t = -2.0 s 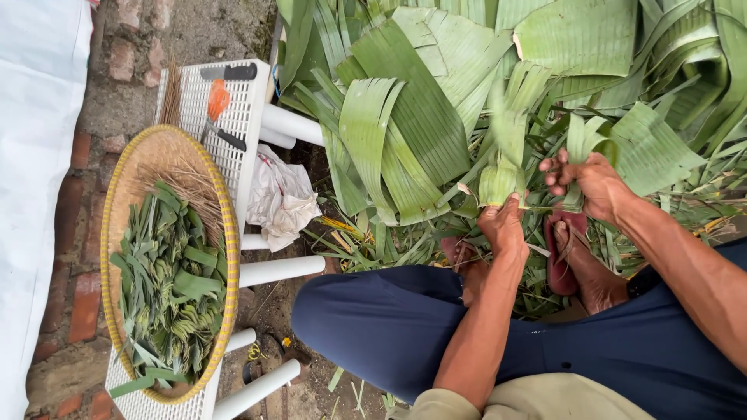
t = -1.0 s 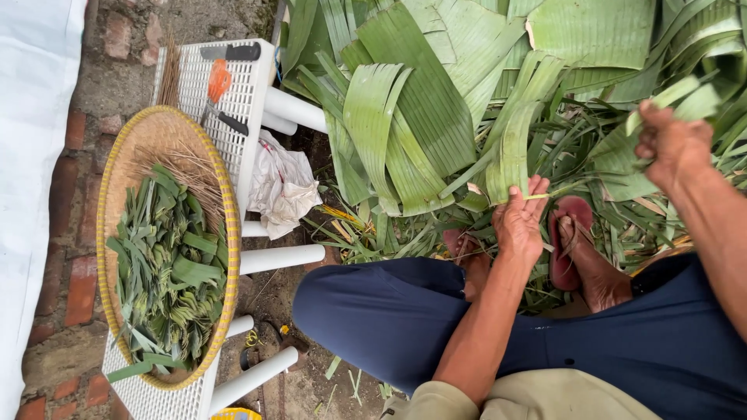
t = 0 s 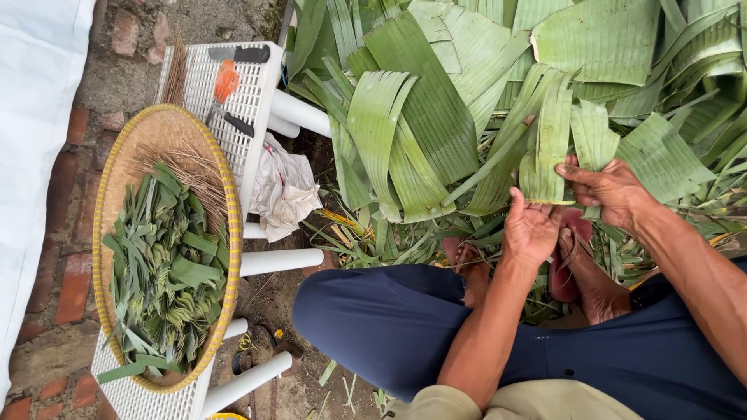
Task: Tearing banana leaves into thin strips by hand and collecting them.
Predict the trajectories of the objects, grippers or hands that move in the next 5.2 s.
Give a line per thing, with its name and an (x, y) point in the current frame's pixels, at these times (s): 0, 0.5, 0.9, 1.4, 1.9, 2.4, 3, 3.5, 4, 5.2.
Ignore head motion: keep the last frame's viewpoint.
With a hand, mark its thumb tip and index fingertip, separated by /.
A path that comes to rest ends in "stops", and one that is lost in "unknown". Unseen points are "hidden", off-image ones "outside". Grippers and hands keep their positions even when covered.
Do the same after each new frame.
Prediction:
bunch of thin banana leaf strips: (593, 140) (603, 137) (602, 136) (627, 124) (626, 130) (653, 106) (618, 129) (639, 125) (589, 165) (613, 150)
banana leaf piece with split ends: (545, 157) (543, 156) (544, 154) (555, 158) (555, 158) (576, 158) (561, 168) (559, 193) (539, 173) (537, 180)
left hand: (515, 187)/(540, 183) (512, 186)/(523, 186) (527, 190)/(525, 194) (534, 194)/(531, 191) (533, 195)/(527, 189) (552, 208)/(558, 217) (556, 156)/(548, 143) (551, 188)/(555, 177) (541, 153)/(542, 141) (533, 188)/(538, 182)
right hand: (558, 172)/(574, 174) (558, 168)/(578, 174) (560, 167)/(585, 174) (576, 156)/(610, 161) (576, 158)/(614, 161) (595, 135)/(622, 150) (570, 157)/(615, 187) (606, 148)/(613, 160) (564, 190)/(570, 198) (568, 164)/(579, 168)

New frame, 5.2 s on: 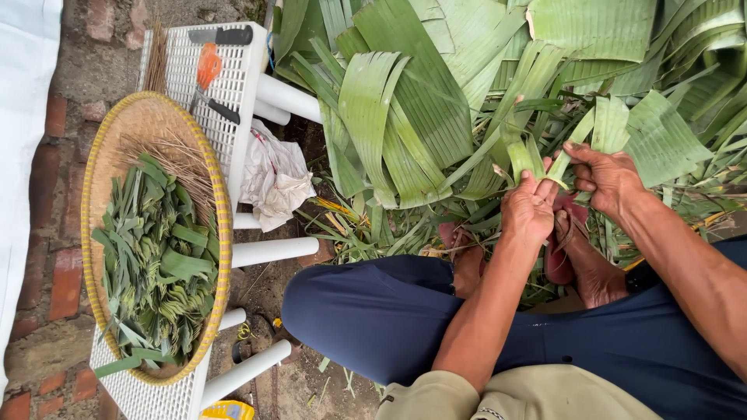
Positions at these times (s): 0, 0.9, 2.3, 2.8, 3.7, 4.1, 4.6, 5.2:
bunch of thin banana leaf strips: (609, 131) (626, 125) (628, 106) (640, 105) (590, 128) (594, 120) (586, 127) (595, 118)
banana leaf piece with split ends: (532, 163) (522, 152) (547, 149) (547, 154) (538, 151) (541, 152) (536, 157) (531, 149)
left hand: (528, 172)/(533, 165) (522, 177)/(522, 196) (531, 176)/(526, 190) (530, 176)/(526, 191) (527, 175)/(529, 182) (528, 170)/(537, 172) (519, 173)/(529, 173) (518, 168)/(533, 166)
right hand: (564, 147)/(575, 150) (594, 142)/(591, 132) (576, 130)/(594, 132) (583, 124)/(597, 138) (547, 159)/(580, 169) (550, 157)/(590, 174) (541, 162)/(578, 188) (551, 151)/(586, 174)

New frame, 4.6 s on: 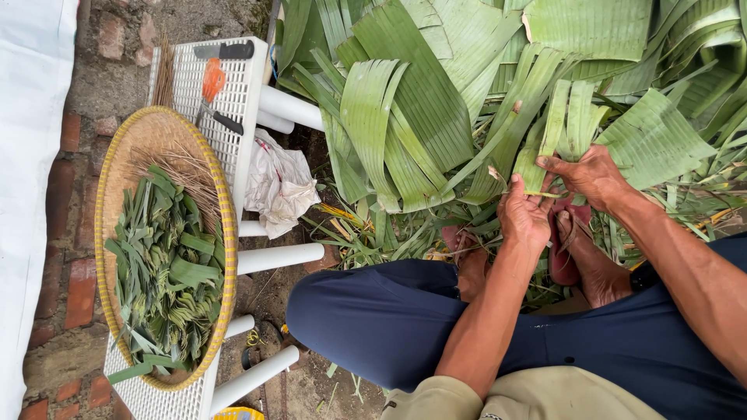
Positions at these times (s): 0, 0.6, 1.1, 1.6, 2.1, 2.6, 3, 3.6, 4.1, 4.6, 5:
bunch of thin banana leaf strips: (580, 126) (589, 118) (666, 89) (566, 140) (609, 115) (614, 111) (576, 142) (571, 137) (607, 119) (587, 128) (605, 114)
banana leaf piece with split ends: (533, 157) (528, 149) (513, 148) (529, 164) (538, 171) (537, 170) (530, 166) (531, 162) (532, 149) (547, 160) (557, 162)
left hand: (517, 174)/(528, 173) (515, 169)/(531, 166) (513, 172)/(526, 169) (540, 176)/(530, 175) (550, 192)/(520, 189) (547, 189)/(524, 183) (547, 182)/(530, 181) (549, 182)/(531, 177) (510, 175)/(526, 172) (531, 171)/(546, 157) (518, 170)/(524, 162)
right hand: (537, 162)/(575, 187) (547, 151)/(582, 172) (624, 103)/(632, 109) (544, 176)/(589, 184) (572, 136)/(562, 133) (576, 131)/(567, 128) (540, 162)/(560, 172) (537, 170)/(578, 175) (587, 141)/(581, 136) (553, 151)/(572, 162) (575, 141)/(584, 152)

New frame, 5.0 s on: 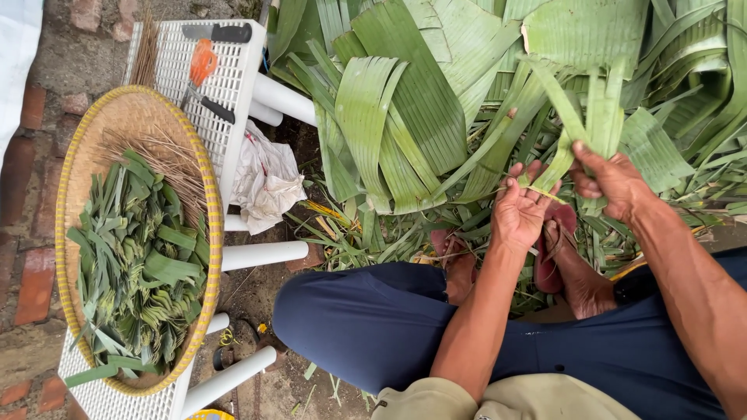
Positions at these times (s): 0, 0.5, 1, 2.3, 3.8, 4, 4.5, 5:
bunch of thin banana leaf strips: (603, 126) (659, 102) (717, 124) (585, 143) (574, 147) (570, 147) (684, 110) (644, 135)
banana leaf piece with split ends: (553, 170) (535, 157) (530, 169) (548, 164) (546, 169) (541, 167) (546, 184) (537, 170)
left hand: (514, 176)/(521, 169) (526, 192)/(516, 180) (518, 214)/(510, 209) (530, 188)/(528, 193) (539, 186)/(532, 187) (535, 183)/(530, 195) (524, 195)/(521, 193) (518, 193)/(515, 196)
right hand: (572, 151)/(580, 162) (627, 111)/(614, 115) (716, 92)/(697, 101) (548, 175)/(571, 177) (543, 185)/(555, 200) (538, 178)/(555, 193) (656, 85)/(654, 90) (593, 150)/(595, 171)

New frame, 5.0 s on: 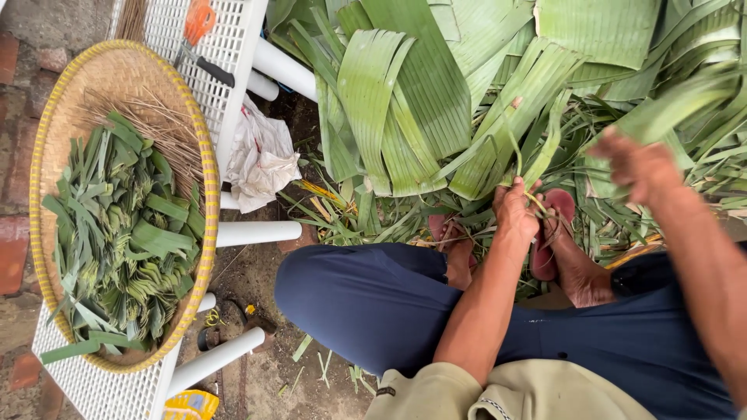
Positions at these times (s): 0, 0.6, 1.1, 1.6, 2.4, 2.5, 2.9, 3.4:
bunch of thin banana leaf strips: (659, 119) (615, 130) (618, 125) (679, 113) (611, 134) (636, 131) (588, 137) (583, 142)
banana leaf piece with split ends: (543, 154) (566, 169) (555, 167) (523, 191) (566, 153) (579, 155) (572, 180) (554, 185)
left hand: (522, 178)/(518, 180) (552, 175)/(552, 175) (539, 168)/(540, 173) (512, 187)/(511, 186) (574, 185)/(569, 183) (572, 186)/(569, 183) (569, 188)/(564, 186) (567, 197)/(572, 203)
right hand: (606, 133)/(605, 156) (565, 149)/(566, 161) (565, 144)/(573, 162) (676, 97)/(679, 107) (597, 141)/(569, 157) (610, 139)/(590, 155) (570, 144)/(550, 157) (561, 167)/(566, 182)

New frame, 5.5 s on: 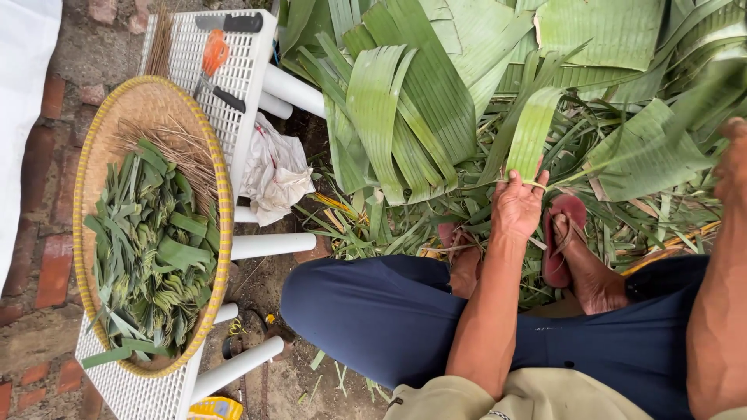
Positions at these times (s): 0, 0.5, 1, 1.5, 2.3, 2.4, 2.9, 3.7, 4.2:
bunch of thin banana leaf strips: (706, 99) (592, 130) (603, 122) (591, 118) (589, 120) (589, 120) (588, 120) (594, 128) (598, 133)
light green banana leaf piece: (531, 134) (545, 143) (553, 135) (547, 137) (549, 143) (549, 142) (550, 146) (529, 141) (530, 154)
left hand: (515, 168)/(516, 165) (530, 169)/(536, 175) (539, 169)/(541, 189) (535, 170)/(539, 186) (540, 170)/(545, 182) (540, 170)/(544, 184) (539, 170)/(545, 170) (515, 175)/(523, 169) (518, 178)/(533, 167)
right hand: (736, 115)/(708, 120) (557, 157)/(581, 171) (557, 153)/(577, 171) (549, 155)/(577, 172) (554, 158)/(580, 169) (554, 157)/(581, 169) (555, 160)/(573, 166) (723, 168)/(720, 79) (569, 153)/(574, 159)

